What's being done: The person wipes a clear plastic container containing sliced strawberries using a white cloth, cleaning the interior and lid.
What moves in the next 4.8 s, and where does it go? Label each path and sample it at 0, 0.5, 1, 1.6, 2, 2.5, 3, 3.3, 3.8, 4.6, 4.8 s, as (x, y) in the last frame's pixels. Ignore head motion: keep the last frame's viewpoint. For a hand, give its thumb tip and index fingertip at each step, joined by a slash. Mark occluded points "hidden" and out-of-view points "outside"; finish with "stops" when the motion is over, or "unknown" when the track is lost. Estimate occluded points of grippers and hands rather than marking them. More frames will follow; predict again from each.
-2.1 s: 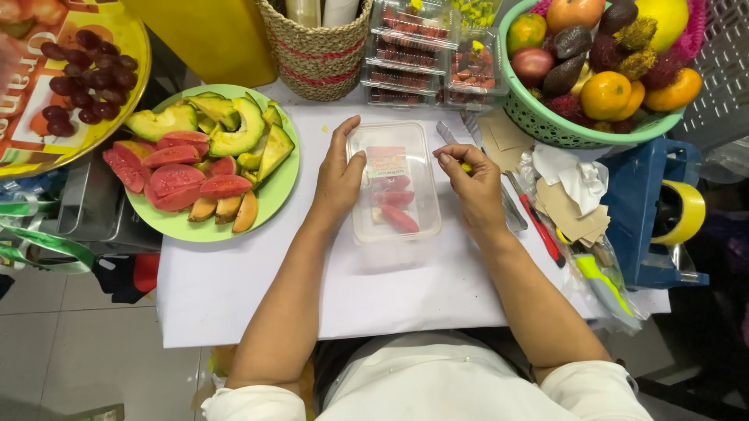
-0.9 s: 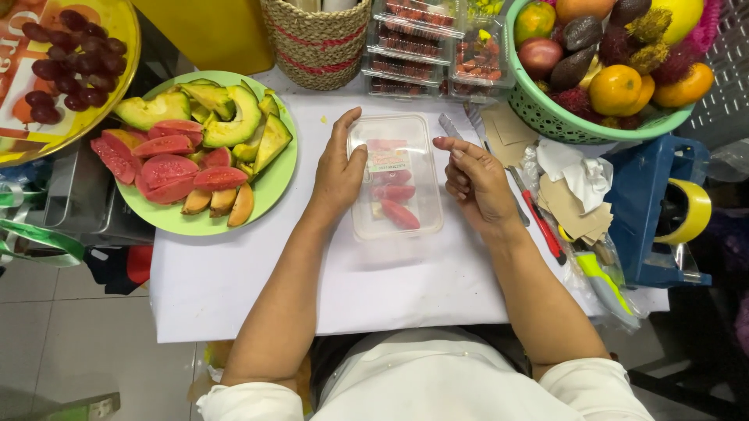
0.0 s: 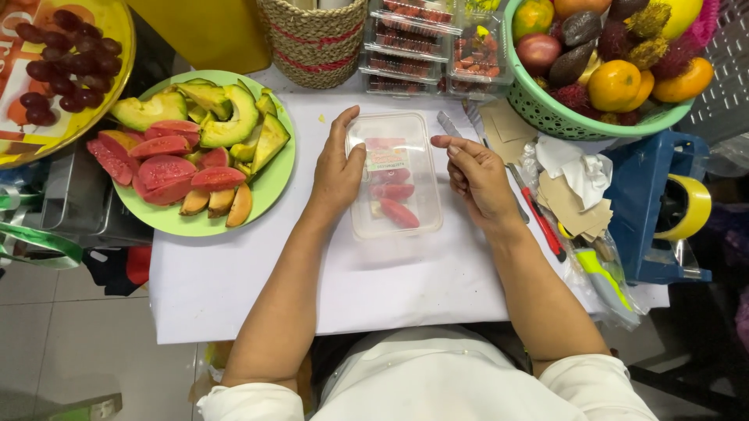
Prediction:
left hand: (357, 150)/(356, 109) (358, 150)/(357, 110) (357, 151)/(356, 110) (356, 151)/(357, 108) (359, 159)/(382, 110) (394, 173)/(421, 134) (403, 177)/(426, 146) (401, 175)/(424, 144) (403, 176)/(422, 152) stops
right hand: (449, 149)/(437, 139) (446, 153)/(436, 141) (442, 160)/(436, 142) (442, 156)/(435, 142) (435, 162)/(427, 148) (436, 160)/(426, 145) (439, 159)/(427, 147) (441, 159)/(430, 147) (443, 158)/(429, 145) (437, 162)/(427, 148) (434, 165)/(425, 149)

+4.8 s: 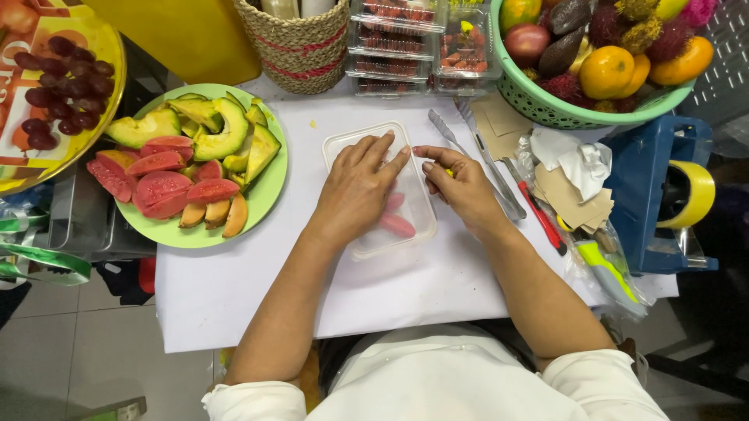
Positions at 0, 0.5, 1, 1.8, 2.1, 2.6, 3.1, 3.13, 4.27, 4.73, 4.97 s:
left hand: (392, 178)/(408, 154) (391, 178)/(408, 154) (390, 177)/(408, 154) (390, 175)/(408, 151) (389, 176)/(407, 153) (388, 174)/(407, 150) (387, 174)/(405, 152) (388, 174)/(406, 152) (370, 145)/(373, 118) (337, 150)/(325, 122) (333, 150)/(326, 127)
right hand: (424, 166)/(414, 151) (432, 162)/(431, 136) (425, 169)/(414, 150) (427, 163)/(415, 159) (423, 165)/(417, 162) (422, 169)/(414, 148) (425, 168)/(414, 154) (425, 168)/(414, 155) outside (705, 253)/(697, 248) (701, 253)/(695, 251)

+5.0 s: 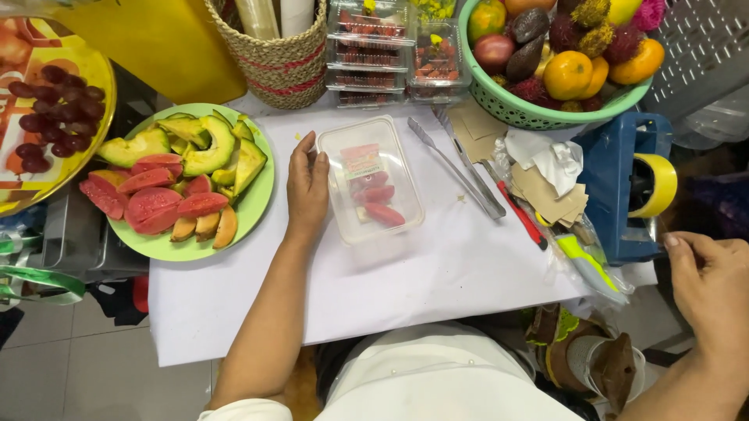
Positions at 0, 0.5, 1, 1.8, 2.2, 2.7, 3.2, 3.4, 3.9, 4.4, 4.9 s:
small yellow flower: hidden hidden (708, 268) (702, 280) (699, 280) (695, 281) stops
left hand: (320, 157)/(312, 136) (321, 158)/(316, 137) (322, 158)/(318, 138) (323, 157)/(319, 139) (324, 156)/(321, 139) stops
right hand: (674, 237)/(669, 236) (674, 234)/(669, 234) (683, 246)/(675, 236) (675, 251)/(695, 254) (675, 251)/(694, 257) (679, 256)/(696, 255) (670, 253)/(689, 262) stops

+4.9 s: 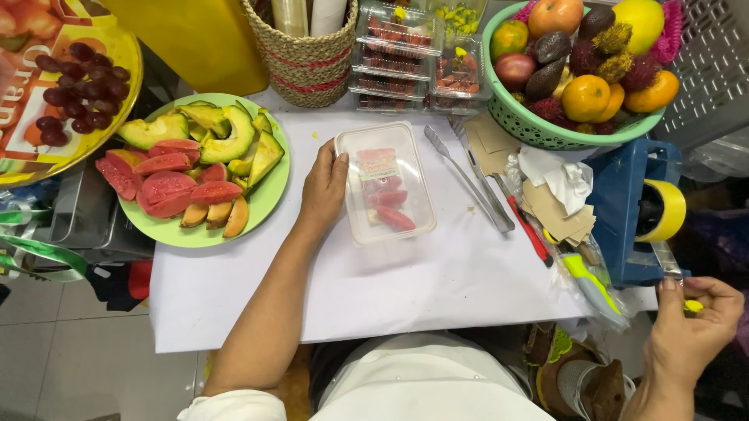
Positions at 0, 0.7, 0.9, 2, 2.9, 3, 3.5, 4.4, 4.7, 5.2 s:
small yellow flower: (693, 305) (694, 305) (693, 305) (694, 304) (695, 303) (696, 303) (697, 306) (470, 183) (461, 188) (445, 196)
strip of clear adhesive tape: (666, 260) (665, 258) (666, 260) (666, 259) (669, 260) (669, 260) (677, 283) (477, 210) (402, 183) (402, 182)
left hand: (342, 156)/(344, 140) (342, 157)/(343, 141) (343, 157)/(343, 140) (343, 156)/(343, 139) (342, 156)/(343, 139) (342, 156)/(343, 139) (343, 156)/(343, 139) (373, 170)/(374, 147) (396, 190)/(405, 173) (402, 194)/(400, 195)
right hand: (670, 277)/(695, 283) (671, 281)/(689, 282) (672, 282)/(690, 282) (671, 278)/(701, 278) (672, 278)/(699, 277) (672, 278)/(700, 277) (670, 286)/(700, 280) (455, 171)/(457, 143) (417, 191)/(410, 165) (417, 197)/(407, 176)

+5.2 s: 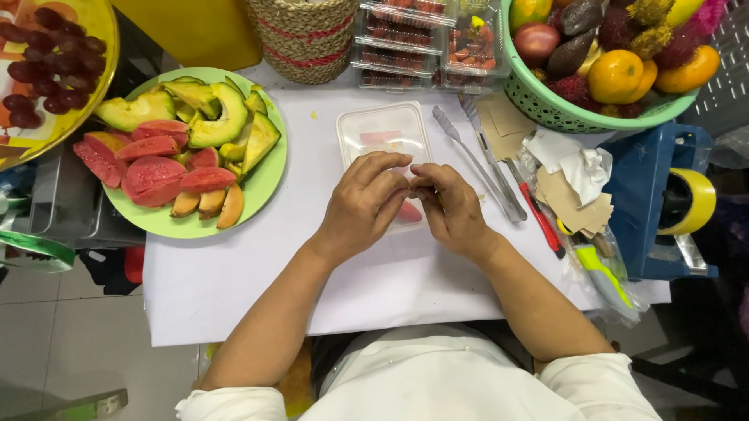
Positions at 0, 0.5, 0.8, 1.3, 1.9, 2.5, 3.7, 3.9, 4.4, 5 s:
small yellow flower: (455, 190) (439, 198) hidden hidden hidden hidden (470, 170) (469, 169) (470, 169) (465, 183)
left hand: (408, 188)/(406, 190) (405, 188)/(401, 192) (405, 189)/(400, 193) (395, 177)/(394, 182) (408, 193)/(404, 196) (407, 189)/(407, 186) (411, 197)/(417, 179) (411, 198)/(419, 182) (411, 198)/(418, 183) (418, 197)/(422, 179)
right hand: (423, 190)/(413, 168) (419, 188)/(414, 165) (416, 187)/(412, 168) (426, 180)/(421, 169) (417, 188)/(417, 184) (423, 183)/(420, 187) (444, 165)/(446, 161) (441, 164)/(444, 160) (441, 163)/(444, 162) (448, 159)/(446, 162)

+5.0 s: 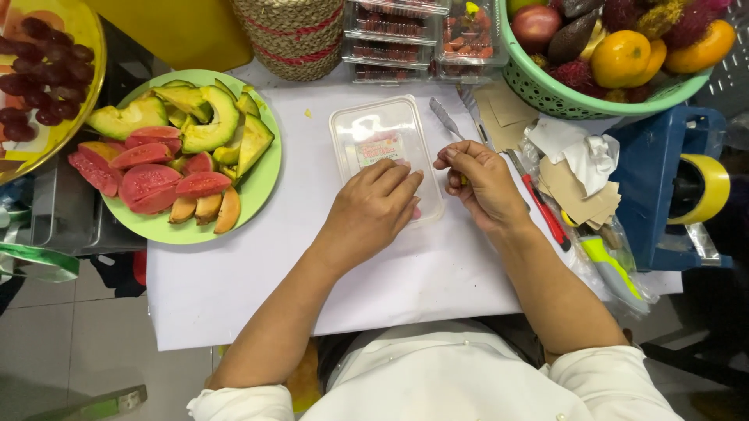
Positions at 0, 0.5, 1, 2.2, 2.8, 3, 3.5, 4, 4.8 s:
small yellow flower: (463, 179) (467, 182) (472, 186) (479, 189) (481, 185) (482, 186) (484, 189) (485, 192) hidden
left hand: (415, 196)/(419, 177) (416, 190)/(419, 170) (419, 188)/(423, 166) (424, 188)/(429, 164) (423, 190)/(426, 163) (422, 190)/(425, 158) (422, 189)/(429, 168) stops
right hand: (445, 155)/(444, 158) (452, 159)/(444, 158) (457, 162)/(445, 161) (459, 160)/(444, 158) (463, 156)/(448, 155) (467, 158)/(449, 160) (465, 158)/(447, 163) (465, 161)/(446, 164) (457, 165)/(441, 167)

